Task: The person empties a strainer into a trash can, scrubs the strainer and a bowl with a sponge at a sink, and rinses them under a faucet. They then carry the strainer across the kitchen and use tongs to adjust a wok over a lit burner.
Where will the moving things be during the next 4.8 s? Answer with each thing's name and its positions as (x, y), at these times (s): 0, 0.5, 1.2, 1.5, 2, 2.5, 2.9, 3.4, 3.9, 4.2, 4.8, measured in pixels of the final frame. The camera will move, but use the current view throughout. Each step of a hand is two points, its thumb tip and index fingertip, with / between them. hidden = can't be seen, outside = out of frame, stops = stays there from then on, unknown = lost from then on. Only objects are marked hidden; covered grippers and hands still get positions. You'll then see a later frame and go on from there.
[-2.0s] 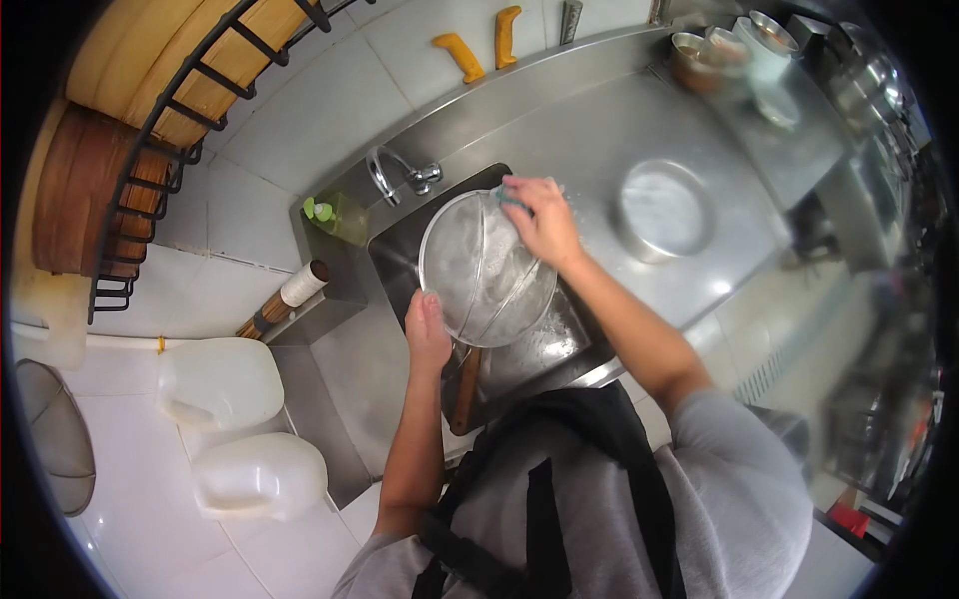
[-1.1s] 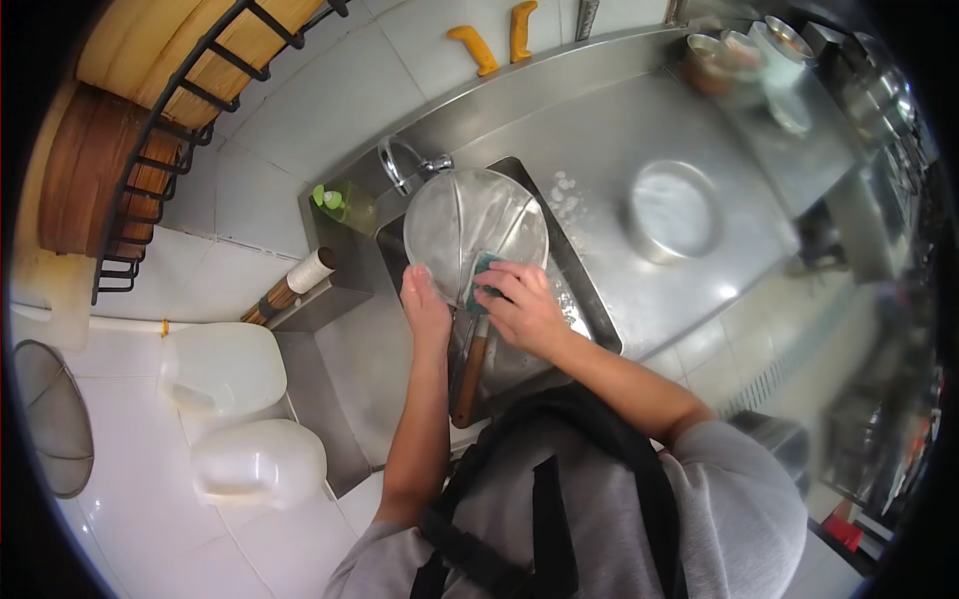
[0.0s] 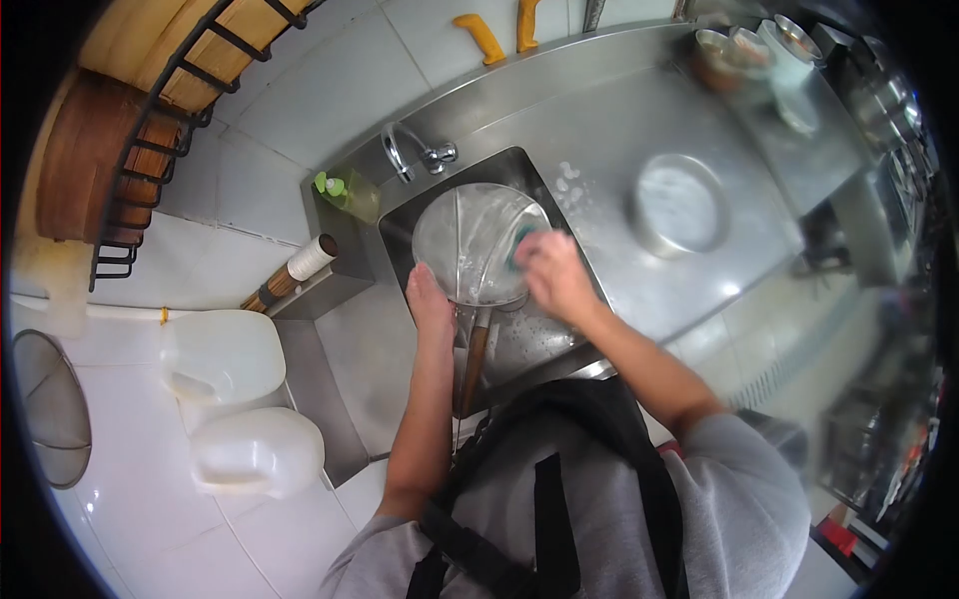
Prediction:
metal mesh strainer with wire handle: (481, 244) (481, 242) (487, 245) (484, 243) (493, 246) (509, 234) (515, 221) (507, 211) (493, 241) (462, 228) (484, 203)
blue-green scouring sponge: (526, 243) (541, 210) (562, 199) (479, 209) (533, 176) (672, 201) (504, 255) (455, 257) (465, 180) (527, 197) (572, 198)
left hand: (420, 264)/(433, 256) (413, 260)/(430, 247) (414, 261)/(430, 249) (421, 259)/(437, 252) (430, 264)/(443, 258) (442, 242)/(456, 237) (464, 234)/(475, 227) (450, 243)/(461, 230) (441, 254)/(449, 249) (391, 249)/(401, 239) (407, 225)/(418, 214)
right hand: (524, 280)/(519, 272) (540, 219)/(541, 206) (556, 197)/(559, 189) (484, 224)/(485, 210) (531, 175)/(530, 164) (665, 205)/(673, 190) (510, 278)/(490, 253) (471, 262)/(448, 244) (475, 182)/(468, 162) (528, 206)/(535, 173) (575, 183)/(573, 169)

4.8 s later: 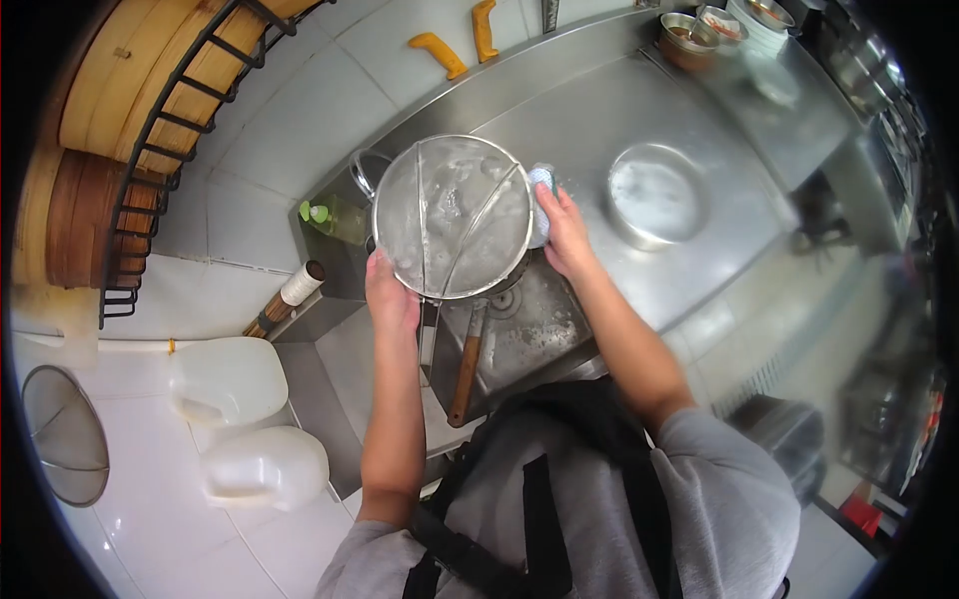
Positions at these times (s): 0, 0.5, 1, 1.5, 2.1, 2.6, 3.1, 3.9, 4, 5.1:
metal mesh strainer with wire handle: (453, 217) (433, 235) (467, 336) (524, 268) (534, 261) (531, 257) (510, 251) (498, 237) stops
blue-green scouring sponge: (539, 202) (553, 249) (593, 243) (608, 173) (479, 270) (518, 299) (516, 223) (535, 276) (537, 255) (630, 184)
left hand: (381, 246)/(392, 234) (334, 257)/(397, 233) (420, 352)/(425, 323) (476, 273)/(477, 259) (473, 274)/(483, 264) (493, 273)/(487, 255) (458, 248)/(455, 233) (451, 237)/(446, 221) (453, 237)/(448, 220) (453, 241)/(447, 228)
right hand: (539, 187)/(538, 173) (536, 280)/(518, 243) (595, 252)/(576, 219) (602, 183)/(610, 154) (486, 265)/(479, 253) (530, 305)/(518, 299) (528, 223)/(518, 219) (541, 274)/(538, 269) (544, 253)/(542, 244) (629, 194)/(636, 167)

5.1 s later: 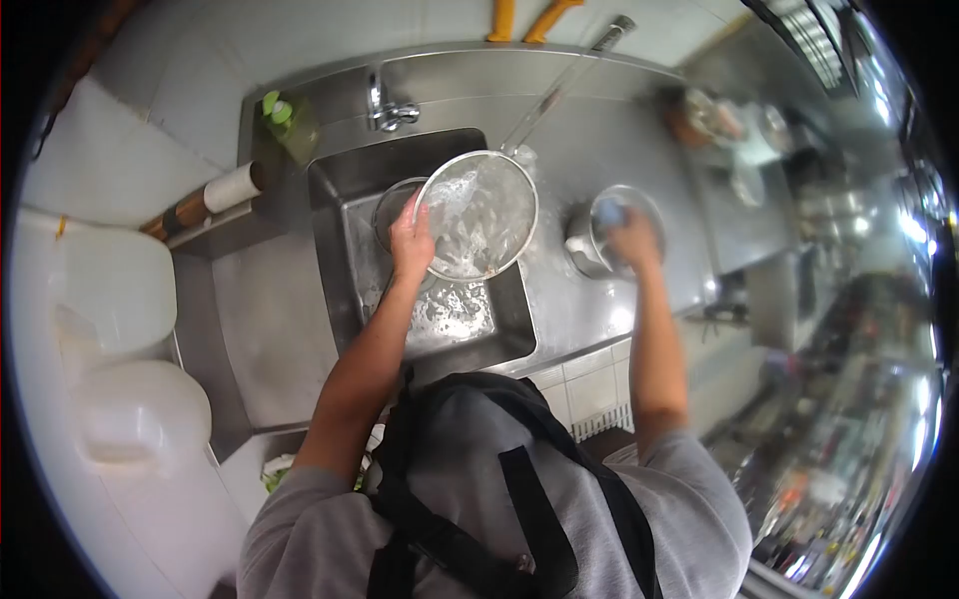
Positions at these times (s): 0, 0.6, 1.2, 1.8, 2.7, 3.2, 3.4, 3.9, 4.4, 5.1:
metal mesh strainer with wire handle: (477, 216) (474, 203) (482, 196) (488, 197) (490, 226) (492, 230) (482, 227) (501, 225) stops
blue-green scouring sponge: (610, 217) (529, 215) (515, 227) (483, 258) (508, 197) (459, 234) (515, 233) (536, 223) (525, 253) (512, 247)
left hand: (423, 201)/(420, 185) (428, 187)/(428, 169) (442, 180)/(448, 156) (441, 189)/(441, 170) (449, 217)/(446, 196) (443, 213)/(441, 198) (435, 220)/(432, 204) (456, 218)/(453, 190) (449, 214)/(448, 186) (456, 207)/(456, 178)
right hand: (608, 226)/(620, 205) (518, 236)/(527, 208) (515, 244)/(512, 222) (481, 272)/(481, 251) (505, 211)/(513, 189) (476, 245)/(471, 224) (515, 250)/(507, 231) (535, 236)/(540, 221) (529, 256)/(530, 251) (515, 259)/(514, 248)

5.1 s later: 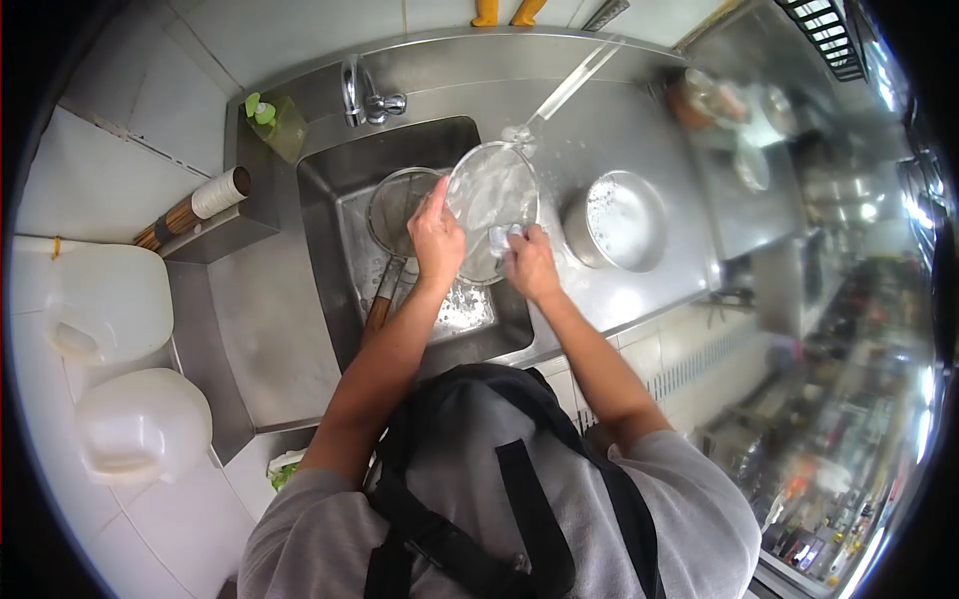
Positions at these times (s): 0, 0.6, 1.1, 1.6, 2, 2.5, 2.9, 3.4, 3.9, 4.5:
metal mesh strainer with wire handle: (491, 211) (488, 206) (487, 213) (492, 233) (484, 236) (481, 229) (473, 242) (479, 215) (495, 216) (424, 258)
blue-green scouring sponge: (506, 238) (526, 213) (472, 270) (466, 198) (465, 186) (515, 206) (495, 216) (504, 247) (529, 243) (620, 192)
left hand: (444, 200)/(443, 170) (439, 203)/(436, 179) (439, 203)/(436, 184) (444, 237)/(443, 194) (435, 237)/(439, 194) (433, 217)/(434, 190) (472, 278)/(465, 260) (446, 243)/(441, 227) (456, 248)/(449, 227) (392, 288)/(393, 267)
right hand: (510, 250)/(509, 239) (522, 227)/(523, 217) (481, 276)/(471, 264) (471, 200)/(469, 186) (473, 200)/(464, 188) (512, 229)/(505, 217) (496, 236)/(496, 212) (514, 255)/(507, 243) (528, 256)/(525, 243) (613, 205)/(624, 185)

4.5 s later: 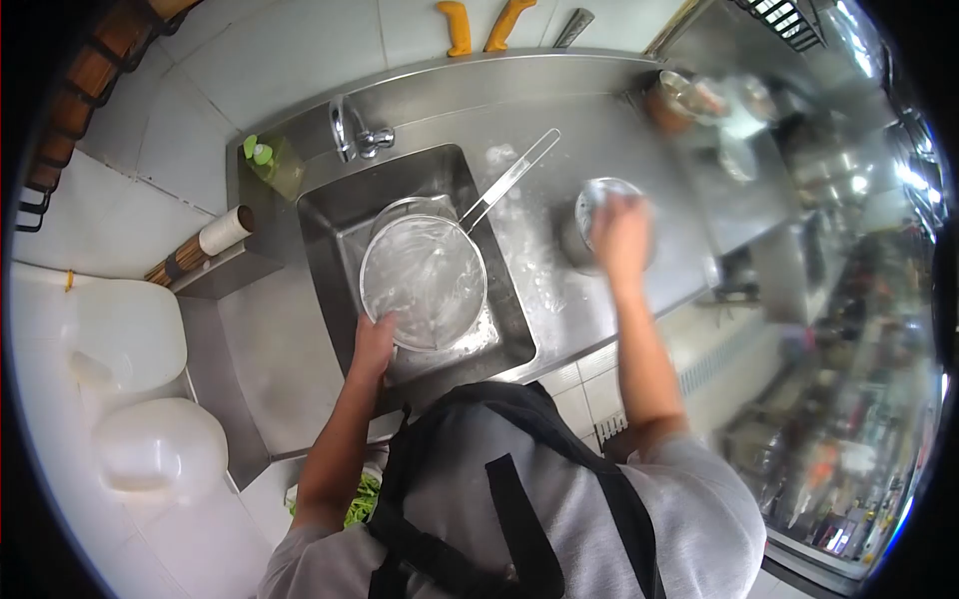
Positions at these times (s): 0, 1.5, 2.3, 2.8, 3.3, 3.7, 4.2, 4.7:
metal mesh strainer with wire handle: (423, 282) (315, 304) (330, 306) (312, 296) (257, 307) (242, 304) (196, 331) (269, 342)
blue-green scouring sponge: (602, 199) (404, 251) (409, 266) (392, 261) (407, 257) (417, 277) (609, 212) (615, 233)
left hand: (395, 313)/(394, 293) (263, 311)/(268, 318) (273, 293)/(285, 291) (246, 294)/(250, 307) (173, 331)/(170, 315) (157, 314)/(155, 304) (135, 357)/(139, 352) (209, 350)/(209, 345)
right hand: (597, 213)/(606, 192) (439, 239)/(423, 217) (405, 255)/(401, 237) (406, 279)/(394, 252) (401, 277)/(394, 246) (420, 293)/(412, 266) (607, 228)/(609, 201) (408, 139)/(413, 136)

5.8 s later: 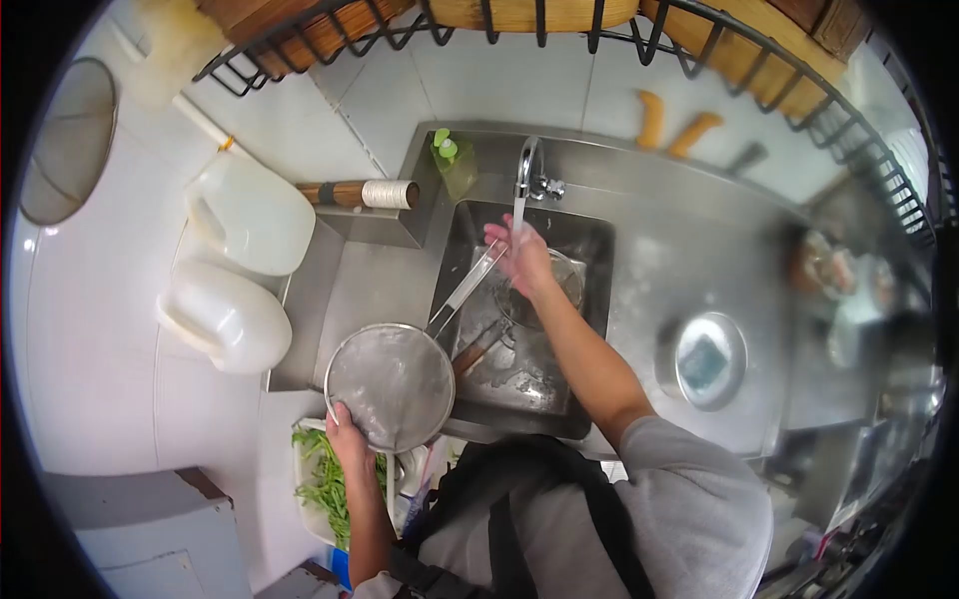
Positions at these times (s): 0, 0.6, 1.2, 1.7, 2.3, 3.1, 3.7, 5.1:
metal mesh strainer with wire handle: (390, 386) (520, 363) (521, 381) (567, 378) (565, 382) (528, 369) (534, 364) (534, 341)
left hand: (339, 400)/(344, 392) (482, 371)/(484, 366) (538, 239)/(534, 233) (523, 243)/(525, 236) (523, 256)/(526, 249) (541, 246)/(541, 255) (528, 217)/(526, 226) (535, 220)/(537, 216)
right hand: (510, 218)/(496, 218) (507, 210)/(508, 194) (511, 277)/(509, 266) (508, 229)/(510, 222) (529, 229)/(542, 217) (526, 279)/(522, 270) (511, 265)/(515, 264) (526, 259)/(521, 261)

